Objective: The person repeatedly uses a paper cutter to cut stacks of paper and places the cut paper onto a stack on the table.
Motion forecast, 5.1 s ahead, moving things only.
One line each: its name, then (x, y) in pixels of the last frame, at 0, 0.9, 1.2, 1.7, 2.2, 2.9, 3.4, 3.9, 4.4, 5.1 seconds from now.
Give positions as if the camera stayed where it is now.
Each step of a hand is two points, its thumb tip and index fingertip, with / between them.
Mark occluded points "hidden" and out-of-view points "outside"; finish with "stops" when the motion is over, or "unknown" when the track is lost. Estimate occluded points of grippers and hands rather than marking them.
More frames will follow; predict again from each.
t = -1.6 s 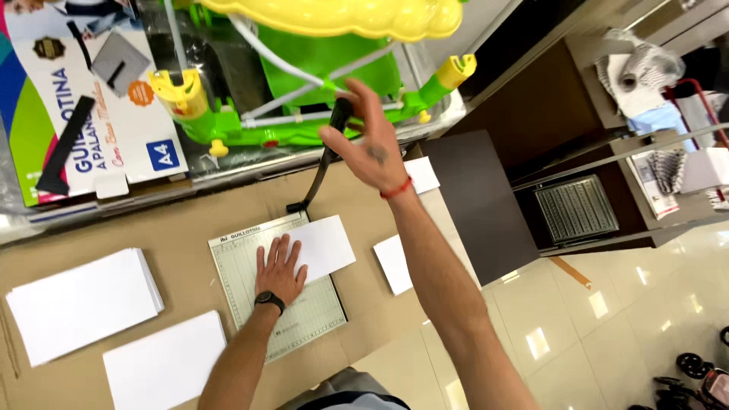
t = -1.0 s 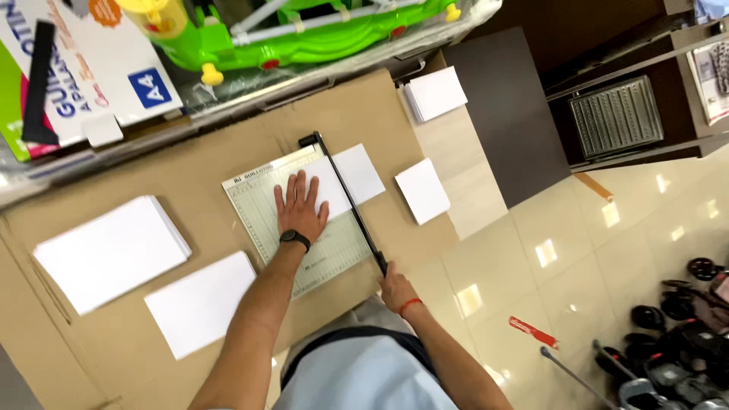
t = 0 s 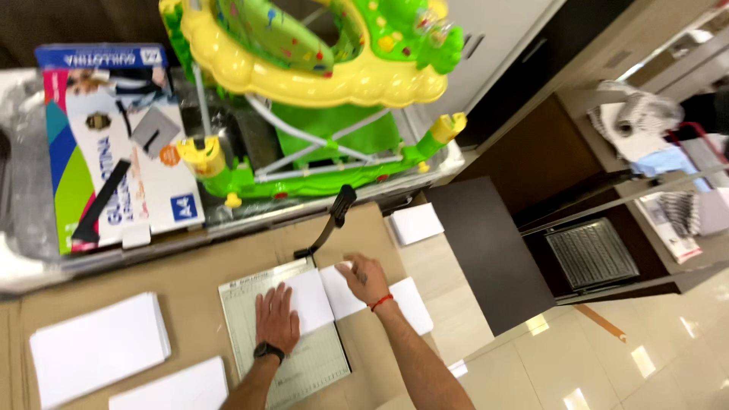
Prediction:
bunch of white paper sheets: (325, 295) (340, 288) stops
left hand: (297, 308)/(291, 282) (310, 323)/(298, 301) outside/(309, 401) outside outside outside outside outside outside outside
right hand: (335, 264)/(342, 258) (358, 328)/(363, 323) (303, 387)/(307, 382) outside outside/(183, 409) outside/(172, 392) outside/(172, 397) outside/(177, 397) outside/(173, 399) outside/(157, 405)

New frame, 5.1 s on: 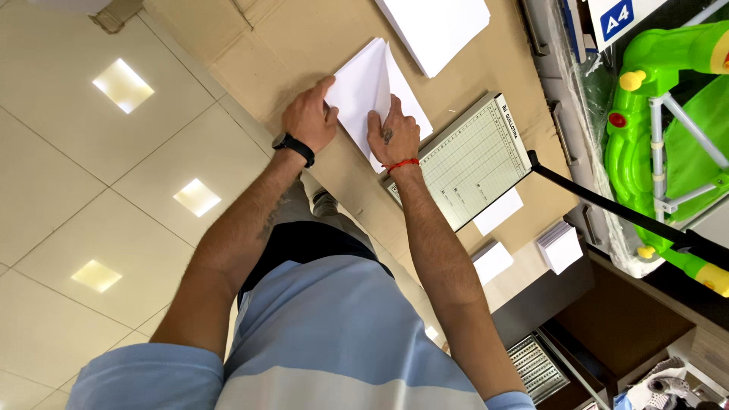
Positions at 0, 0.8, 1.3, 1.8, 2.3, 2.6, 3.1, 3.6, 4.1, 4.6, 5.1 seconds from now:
bunch of white paper sheets: (378, 101) (379, 101) (379, 103) (380, 102) (380, 101) (379, 100) (376, 100) (382, 101) (415, 174) (446, 197) (444, 192)
left hand: (333, 109)/(332, 76) (344, 118)/(333, 82) (345, 120)/(331, 84) (344, 126)/(335, 91) (337, 123)/(336, 90) (345, 122)/(342, 102) (361, 78)/(352, 104) (355, 72)/(359, 59) (415, 139)/(417, 142) (437, 177)/(445, 178) (440, 174)/(445, 175)
right hand: (372, 115)/(387, 98) (373, 114)/(387, 107) (373, 115)/(385, 113) (373, 113)/(388, 107) (372, 114)/(395, 101) (359, 115)/(386, 105) (368, 135)/(377, 106) (353, 137)/(383, 108) (426, 204)/(450, 191) (453, 223)/(460, 217) (454, 218)/(457, 211)

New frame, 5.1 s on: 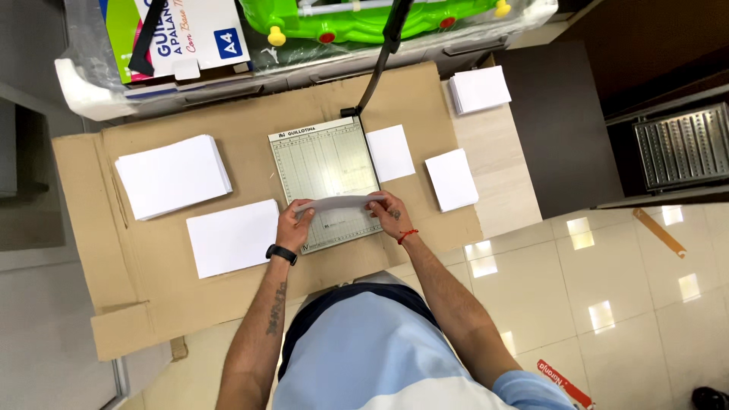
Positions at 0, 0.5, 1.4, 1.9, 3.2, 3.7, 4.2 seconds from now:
black paper cutter blade arm: (383, 59) (383, 59) (383, 59) (383, 59) (394, 152) (390, 188) (391, 35)
bunch of white paper sheets: (338, 204) (363, 188) (378, 158) stops
left hand: (311, 207)/(316, 202) (332, 186)/(314, 163) (361, 170)/(354, 148) (363, 169)/(356, 146) (366, 169)/(356, 147) (368, 169)/(357, 146) (362, 167)/(353, 143)
right hand: (371, 202)/(366, 196) (394, 180)/(396, 183) (400, 145)/(403, 149) (401, 147)/(404, 151) (417, 204)/(430, 191) (406, 263)/(418, 271) outside/(413, 7)

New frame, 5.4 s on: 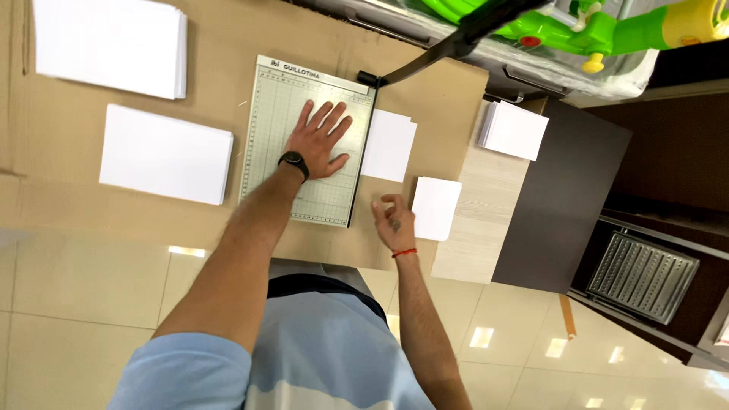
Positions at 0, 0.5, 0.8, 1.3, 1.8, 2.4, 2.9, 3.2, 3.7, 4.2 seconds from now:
bunch of white paper sheets: hidden hidden (182, 147) (182, 147) (175, 146) (161, 145) (159, 145) (164, 148) (171, 145) (171, 143)
left hand: (349, 156)/(352, 117) (288, 231)/(289, 225) (213, 240)/(214, 230) (149, 194)/(126, 166) (138, 180)/(120, 172) (147, 187)/(135, 157) (152, 189)/(150, 160) (153, 189)/(140, 157) (163, 179)/(120, 147) (159, 176)/(116, 170)
right hand: (375, 201)/(382, 199) (295, 201)/(301, 199) (202, 192)/(203, 178) (198, 198)/(190, 165) (193, 200)/(186, 162) (147, 191)/(170, 152) (127, 192)/(164, 157) (158, 180)/(172, 145) (142, 172)/(172, 142) (142, 170)/(174, 139)

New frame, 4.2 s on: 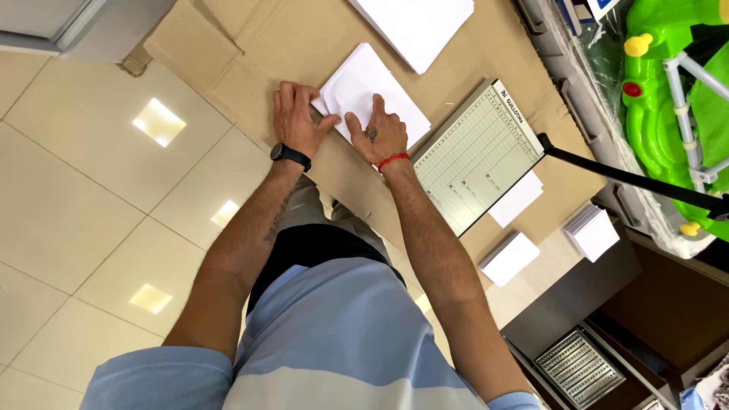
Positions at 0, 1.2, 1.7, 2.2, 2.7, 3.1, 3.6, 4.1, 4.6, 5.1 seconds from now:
bunch of white paper sheets: (371, 100) (375, 99) (372, 97) (373, 96) (371, 96) (371, 98) (369, 97) (363, 94) (367, 105) (417, 160)
left hand: (340, 119)/(315, 96) (324, 116)/(317, 95) (334, 114)/(332, 103) (350, 123)/(358, 104) (351, 124)/(356, 106) (344, 119)/(354, 110) (339, 115)/(336, 114) (349, 84)/(339, 71) (340, 76)/(342, 62) (412, 131)/(415, 132)
right hand: (347, 114)/(376, 99) (364, 116)/(375, 125) (368, 111)/(402, 79) (363, 105)/(361, 117) (360, 108)/(356, 114) (359, 109)/(354, 116) (355, 113)/(361, 102) (330, 136)/(396, 80) (369, 138)/(424, 107) (435, 190)/(458, 176)

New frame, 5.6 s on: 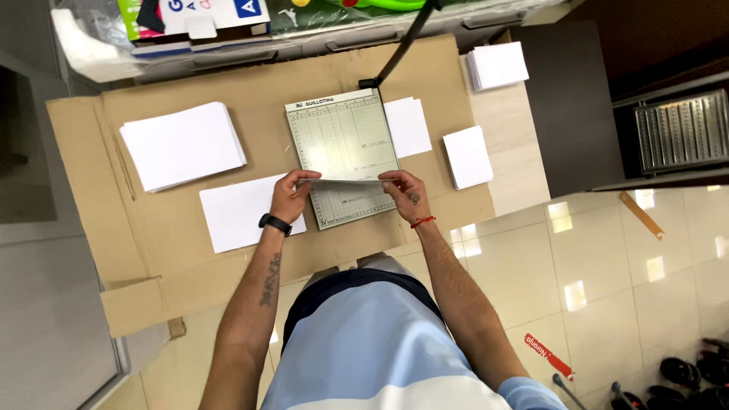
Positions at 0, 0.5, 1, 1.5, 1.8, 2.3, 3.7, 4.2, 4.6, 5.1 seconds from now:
bunch of white paper sheets: (346, 183) (355, 178) (361, 171) (361, 171) (342, 199) (358, 181) (384, 136) stops
left hand: (310, 182)/(319, 174) (318, 181)/(327, 172) (325, 171)/(331, 169) (323, 169)/(327, 166) (326, 170)/(332, 171) (407, 174)/(407, 172) (368, 147)/(367, 127) stops
right hand: (381, 182)/(380, 172) (380, 180)/(381, 177) (388, 166)/(389, 166) (388, 167)/(389, 167) (377, 203)/(373, 189) (383, 203)/(382, 212) (397, 153)/(398, 160) stops

